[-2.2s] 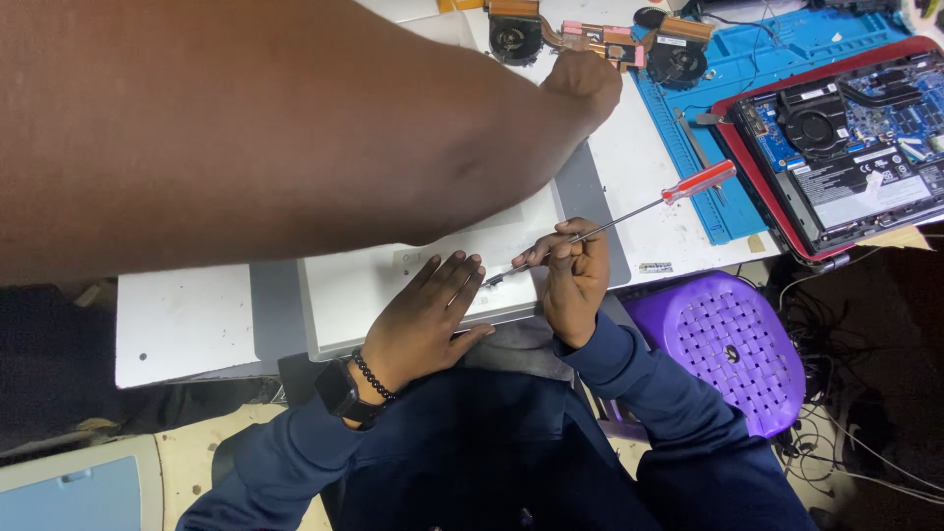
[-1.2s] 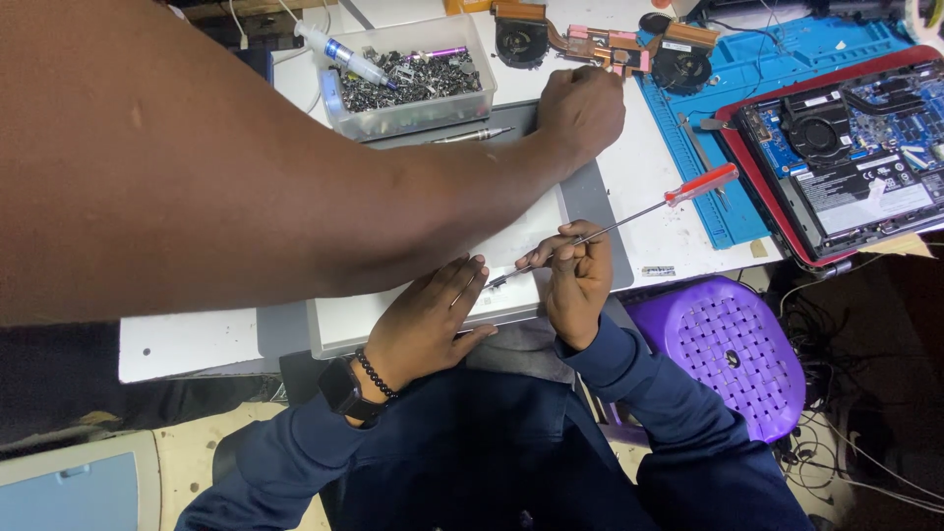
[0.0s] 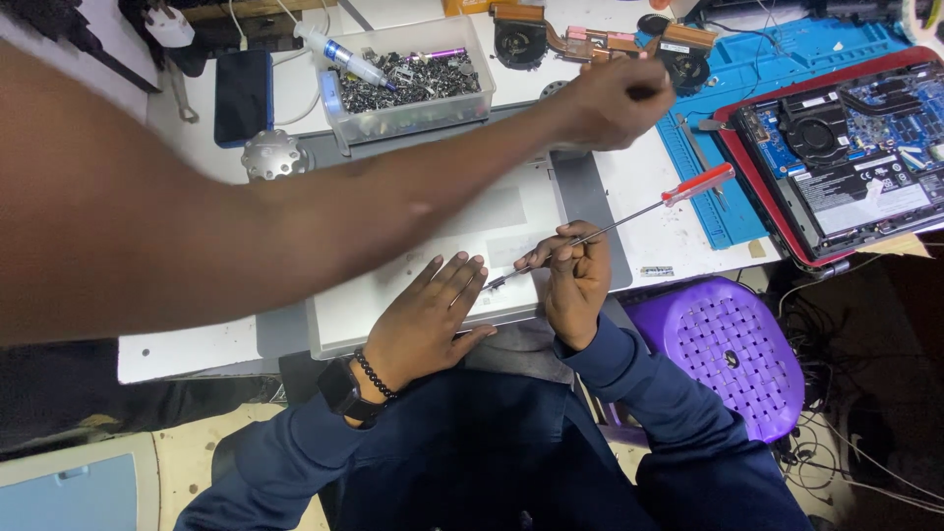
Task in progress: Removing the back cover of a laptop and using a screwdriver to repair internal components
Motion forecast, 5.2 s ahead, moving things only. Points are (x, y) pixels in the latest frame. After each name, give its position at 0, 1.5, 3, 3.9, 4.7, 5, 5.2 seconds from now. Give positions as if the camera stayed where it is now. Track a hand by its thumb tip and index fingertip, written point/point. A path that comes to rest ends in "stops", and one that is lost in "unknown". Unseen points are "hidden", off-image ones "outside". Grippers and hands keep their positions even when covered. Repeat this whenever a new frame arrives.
long red-handled screwdriver: (630, 217) (585, 137) (561, 157) (535, 186) (553, 176) (557, 177) (560, 182)
left hand: (495, 334)/(487, 272) (485, 329)/(480, 275) (482, 320)/(476, 284) (489, 210)/(497, 194) (511, 232)/(527, 200) (514, 211)/(521, 192) (500, 204)/(524, 204)
right hand: (570, 250)/(561, 232) (525, 200)/(519, 165) (504, 201)/(498, 197) (503, 227)/(523, 242) (584, 166)/(601, 128) (596, 196)/(610, 119) (667, 207)/(594, 160)

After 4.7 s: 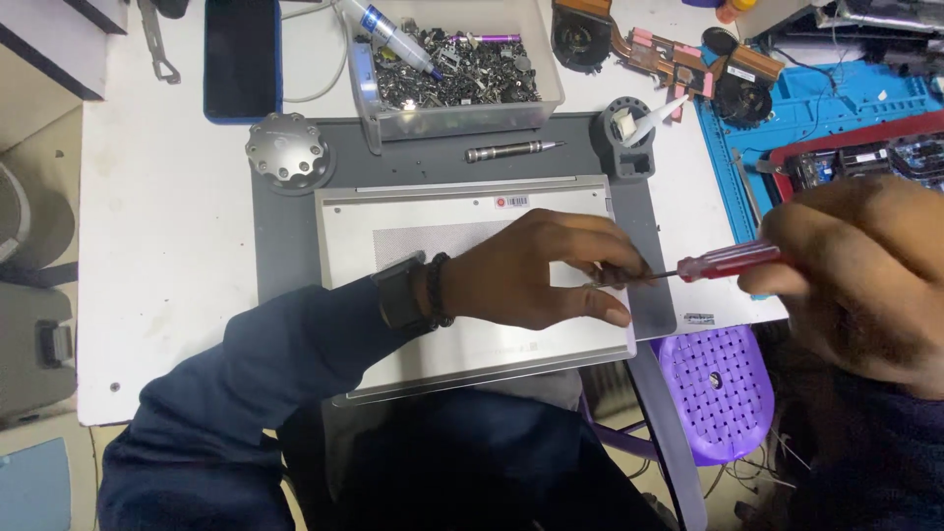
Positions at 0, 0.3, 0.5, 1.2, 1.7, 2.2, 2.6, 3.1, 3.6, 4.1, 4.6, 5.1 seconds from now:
long red-handled screwdriver: (693, 268) (688, 262) (685, 265) (662, 277) (674, 281) (686, 294) (686, 295) (722, 301) (713, 318) (471, 316) (539, 286) (546, 282)
left hand: (625, 319)/(645, 282) (619, 286)/(639, 270) (596, 270)/(634, 281) (677, 309)/(668, 280) (661, 328)/(663, 327) (645, 311)/(658, 297) (619, 314)/(623, 295) (604, 311)/(606, 293) (423, 342)/(421, 281) (423, 361)/(389, 286) (418, 360)/(424, 327) (417, 361)/(423, 328)
right hand: (754, 276)/(768, 226) (737, 296)/(771, 211) (812, 318)/(752, 261) (694, 319)/(712, 254) (664, 296)/(733, 300) (663, 308)/(684, 258) (666, 315)/(698, 255) (725, 304)/(792, 242) (774, 328)/(852, 250) (483, 269)/(498, 210) (563, 247)/(605, 198) (568, 241)/(609, 192)

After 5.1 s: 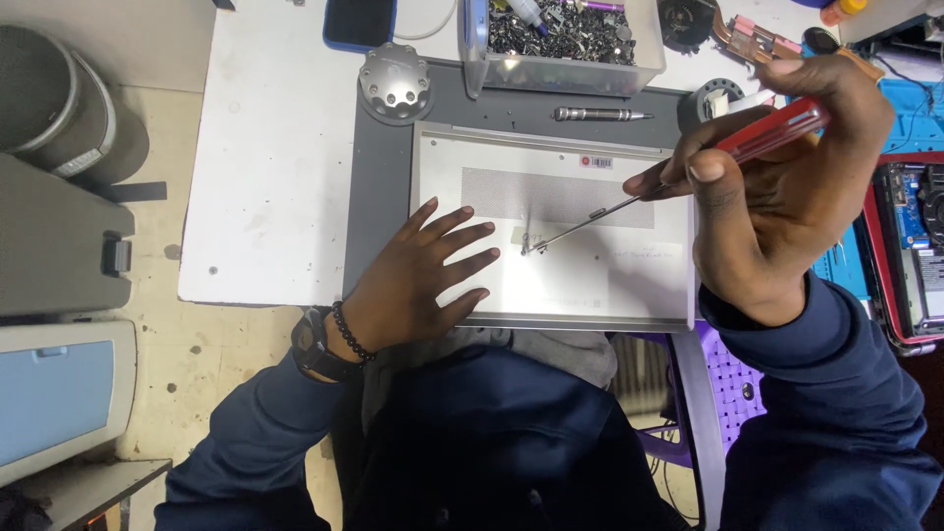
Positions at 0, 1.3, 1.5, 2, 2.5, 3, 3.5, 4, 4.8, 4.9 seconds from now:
long red-handled screwdriver: (679, 180) (747, 232) (773, 235) (755, 213) (743, 216) (744, 219) (735, 207) (721, 198) (703, 196) (696, 197)
left hand: (484, 293)/(497, 260) (523, 269)/(531, 249) (512, 245)/(512, 258) (535, 247)/(513, 253) (517, 257)/(528, 253) (520, 267)/(518, 259) (520, 269)/(519, 259) (510, 257)/(515, 245) (514, 275)/(521, 260) (513, 275)/(521, 259)
right hand: (710, 141)/(775, 83) (857, 220)/(893, 184) (908, 225)/(886, 212) (868, 197)/(899, 162) (847, 193)/(897, 154) (846, 197)/(893, 157) (824, 185)/(880, 140) (808, 170)/(827, 147) (767, 173)/(822, 116) (759, 171)/(819, 119)

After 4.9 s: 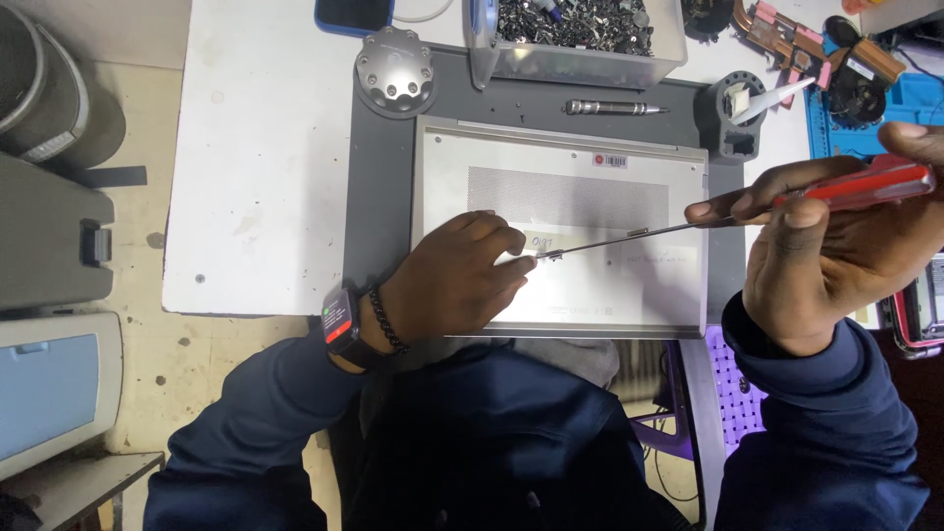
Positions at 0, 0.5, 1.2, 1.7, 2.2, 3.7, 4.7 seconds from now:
long red-handled screwdriver: (735, 217) (728, 215) (725, 214) (713, 235) (639, 231) hidden hidden
left hand: (522, 282)/(530, 265) (518, 279)/(532, 264) (517, 280)/(527, 266) (518, 281)/(529, 266) (582, 247)/(590, 230) (636, 345)/(632, 371) (636, 357)/(632, 366)
right hand: (808, 192)/(887, 139) (795, 189)/(871, 137) (795, 189)/(871, 132) (756, 241)/(839, 179) (601, 223)/(685, 181) (645, 383)/(651, 334) (695, 433)/(687, 404)

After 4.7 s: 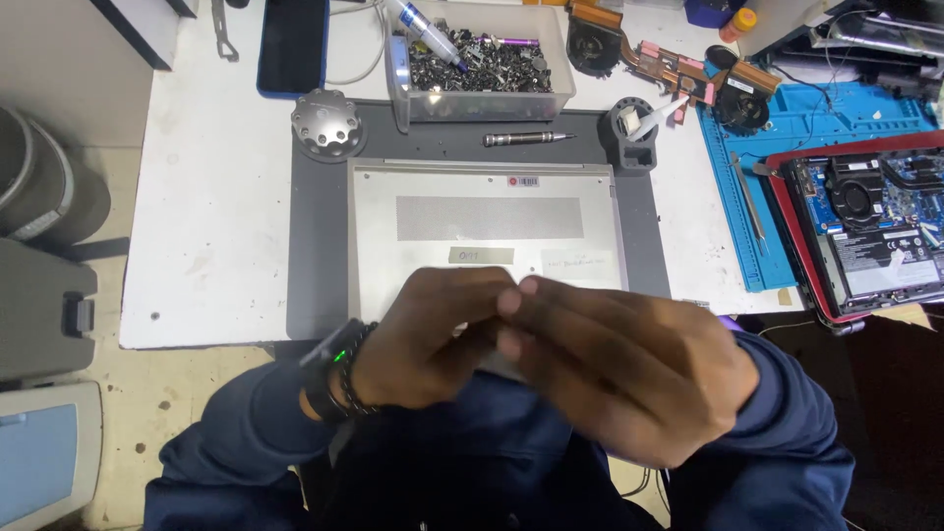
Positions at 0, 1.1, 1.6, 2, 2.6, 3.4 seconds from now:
long red-handled screwdriver: hidden (469, 270) (468, 261) hidden hidden (687, 206)
left hand: (510, 326)/(512, 337) (472, 273)/(477, 284) (474, 274)/(443, 291) (469, 245)/(491, 246) (499, 236)/(511, 211) (479, 317)/(481, 270)
right hand: (533, 370)/(518, 343) (488, 258)/(479, 222) (456, 282)/(509, 234) (454, 228)/(517, 223) (512, 169)/(550, 218) (704, 175)/(728, 135)

